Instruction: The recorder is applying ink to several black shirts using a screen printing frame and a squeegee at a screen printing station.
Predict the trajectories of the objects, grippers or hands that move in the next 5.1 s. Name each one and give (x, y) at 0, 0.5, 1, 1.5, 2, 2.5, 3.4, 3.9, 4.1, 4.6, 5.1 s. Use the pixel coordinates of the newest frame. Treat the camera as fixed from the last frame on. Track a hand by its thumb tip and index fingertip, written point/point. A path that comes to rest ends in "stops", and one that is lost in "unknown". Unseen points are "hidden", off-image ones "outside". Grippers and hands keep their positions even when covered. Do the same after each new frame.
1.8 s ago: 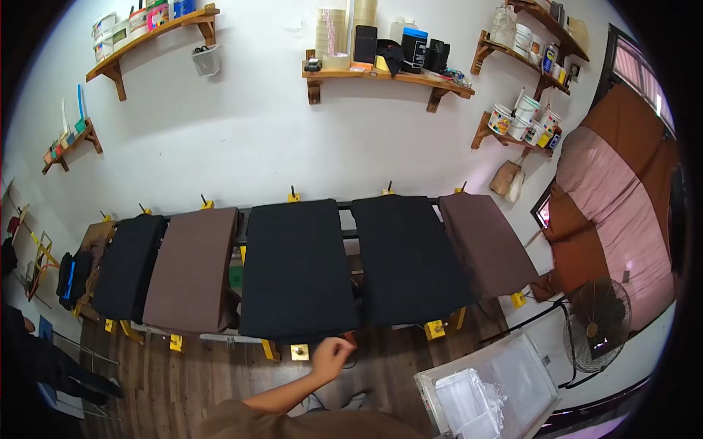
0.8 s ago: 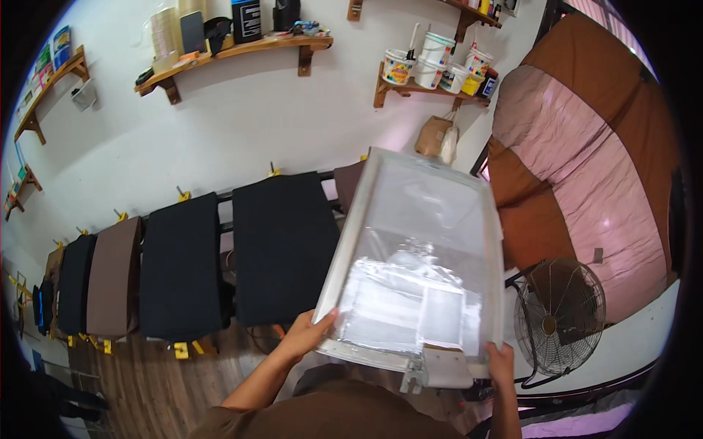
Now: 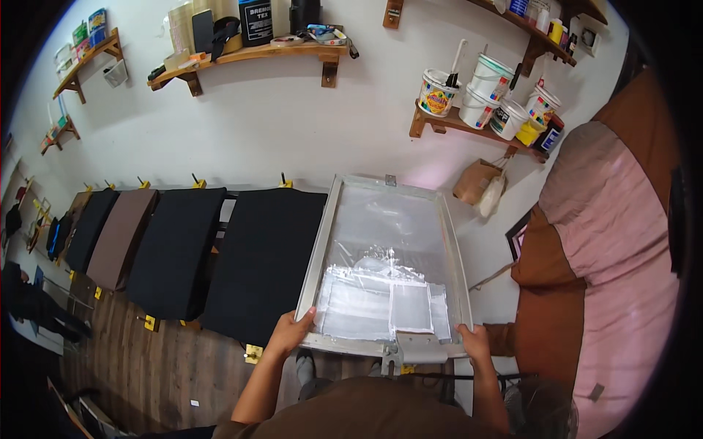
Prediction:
aluminium screen printing frame: (387, 261) (403, 260) (404, 262) (403, 265) stops
metal-handled squeegee: (421, 348) (432, 341) (429, 343) (429, 345) (431, 348) (423, 351) (420, 350) (422, 349) (421, 349) (428, 347) (420, 320)
left hand: (315, 309)/(315, 319) (333, 312)/(331, 323) (331, 312)/(330, 324) (332, 317)/(330, 329) (336, 322)/(336, 331) (334, 327)/(332, 336) (340, 326)/(331, 337) (340, 327)/(331, 335) (340, 325)/(332, 336) (402, 363)/(392, 349) (420, 327)/(414, 319)
right hand: (459, 326)/(457, 329) (467, 318)/(468, 323) (465, 320)/(465, 323) (464, 317)/(465, 322) (462, 318)/(462, 322) (454, 321)/(458, 327) (453, 319)/(461, 323) (458, 318)/(467, 317) (460, 316)/(470, 312) (429, 362)/(436, 345) (428, 325)/(425, 318)

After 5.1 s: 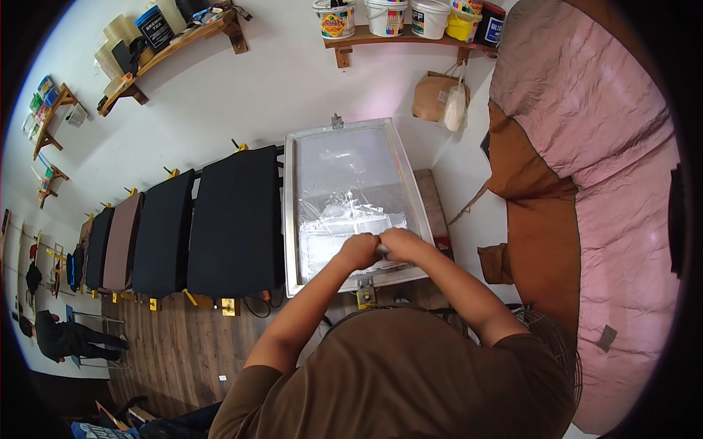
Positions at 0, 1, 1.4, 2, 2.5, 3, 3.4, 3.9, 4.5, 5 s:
metal-handled squeegee: (380, 249) (384, 271) (387, 272) (387, 266) (388, 266) (382, 236) (376, 220) (377, 237) (382, 260) (375, 220)
left hand: (380, 256)/(373, 248) (375, 270)/(376, 266) (377, 274)/(379, 266) (378, 270)/(380, 262) (378, 270)/(380, 262) (374, 246)/(371, 240) (366, 227)/(365, 224) (368, 241)/(371, 235) (372, 261)/(375, 252) (363, 227)/(364, 224)
right hand: (391, 254)/(386, 246) (391, 275)/(390, 268) (393, 276)/(392, 266) (394, 271)/(394, 264) (395, 270)/(395, 265) (391, 245)/(390, 239) (385, 225)/(384, 221) (387, 237)/(381, 230) (391, 261)/(385, 251) (384, 226)/(383, 221)

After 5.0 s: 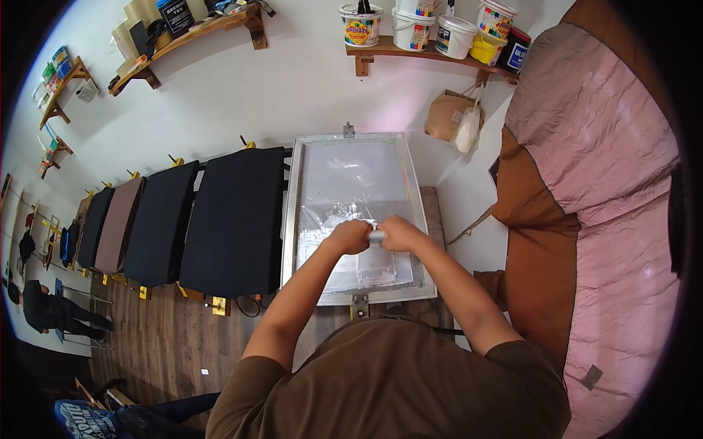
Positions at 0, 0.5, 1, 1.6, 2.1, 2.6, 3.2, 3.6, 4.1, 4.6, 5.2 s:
metal-handled squeegee: (377, 236) (377, 237) (380, 267) (377, 233) (378, 269) (378, 254) (376, 242) (378, 267) stops
left hand: (364, 241)/(365, 239) (365, 242)/(367, 239) (368, 272)/(367, 268) (367, 244)/(367, 239) (367, 269)/(369, 265) (366, 261)/(364, 256) (365, 247)/(365, 244) (367, 270)/(365, 268) stops
right hand: (385, 243)/(384, 238) (387, 242)/(386, 239) (388, 273)/(390, 267) (386, 243)/(387, 236) (386, 270)/(384, 263) (385, 261)/(386, 256) (385, 248)/(384, 243) (386, 273)/(388, 266) (385, 278)/(387, 271) stops

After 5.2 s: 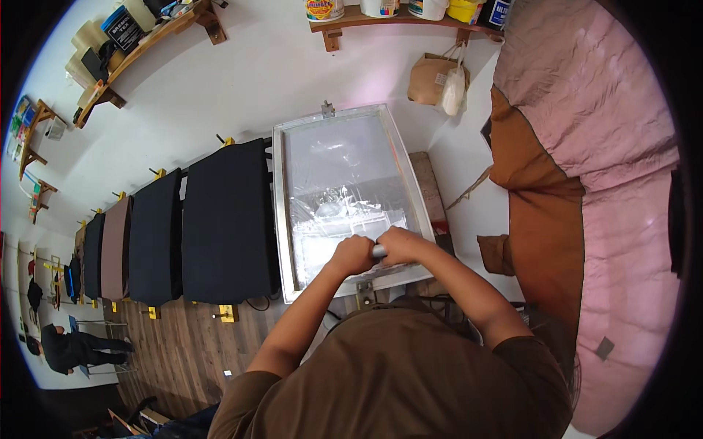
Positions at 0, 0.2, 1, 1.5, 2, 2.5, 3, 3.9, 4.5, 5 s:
metal-handled squeegee: (379, 251) (384, 249) (379, 249) (373, 213) (377, 241) (377, 244) (375, 224) (379, 250) (380, 249) (376, 230)
left hand: (372, 258)/(367, 255) (377, 257)/(372, 252) (374, 257)/(370, 255) (368, 225)/(364, 219) (369, 242)/(371, 237) (369, 252)/(365, 249) (365, 229)/(364, 227) (374, 261)/(368, 256) (373, 260)/(368, 254) (367, 240)/(364, 236)
right hand: (387, 262)/(386, 253) (391, 260)/(390, 250) (388, 257)/(387, 250) (380, 222)/(380, 215) (385, 241)/(381, 232) (386, 249)/(385, 244) (383, 228)/(385, 223) (388, 259)/(387, 250) (389, 258)/(388, 250) (386, 237)/(386, 231)

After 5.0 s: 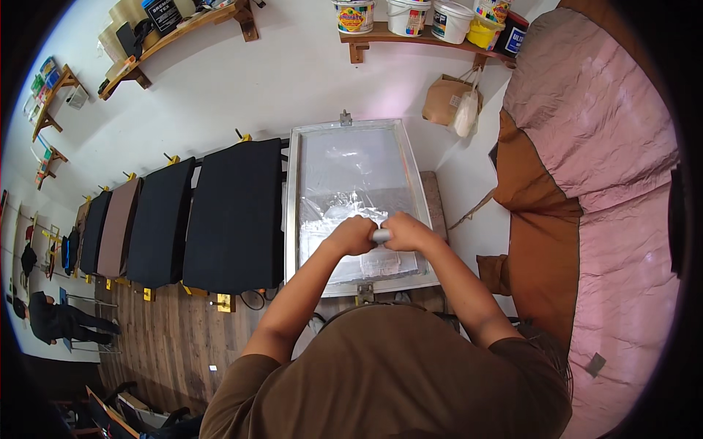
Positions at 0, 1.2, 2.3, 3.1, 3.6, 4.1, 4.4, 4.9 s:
metal-handled squeegee: (381, 235) (384, 263) (383, 266) (376, 235) (379, 261) (377, 229) (382, 256) (384, 267)
left hand: (372, 244)/(370, 240) (373, 265)/(372, 262) (373, 270)/(372, 267) (366, 238)/(368, 234) (371, 265)/(370, 261) (368, 232)/(368, 229) (373, 259)/(371, 258) (375, 272)/(373, 266)
right hand: (391, 242)/(390, 238) (394, 267)/(394, 262) (392, 273)/(394, 267) (385, 238)/(382, 233) (390, 265)/(390, 260) (384, 234)/(385, 228) (389, 263)/(391, 256) (389, 274)/(389, 264)

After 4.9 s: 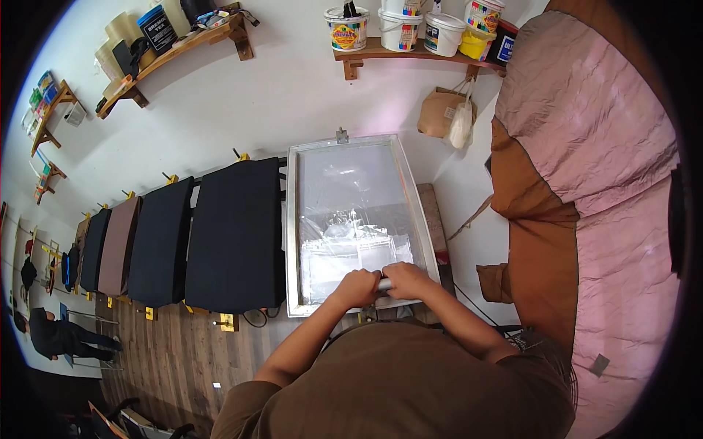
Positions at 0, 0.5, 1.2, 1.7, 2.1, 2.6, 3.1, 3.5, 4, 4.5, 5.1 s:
metal-handled squeegee: (384, 283) (382, 299) stops
left hand: (376, 288)/(373, 283) (380, 313)/(375, 292) (262, 316)/(256, 311) (237, 312)/(233, 317) stops
right hand: (390, 290)/(390, 280) (391, 304)/(389, 291) (402, 310)/(394, 294) (391, 325)/(400, 318) (377, 316)/(372, 322) stops

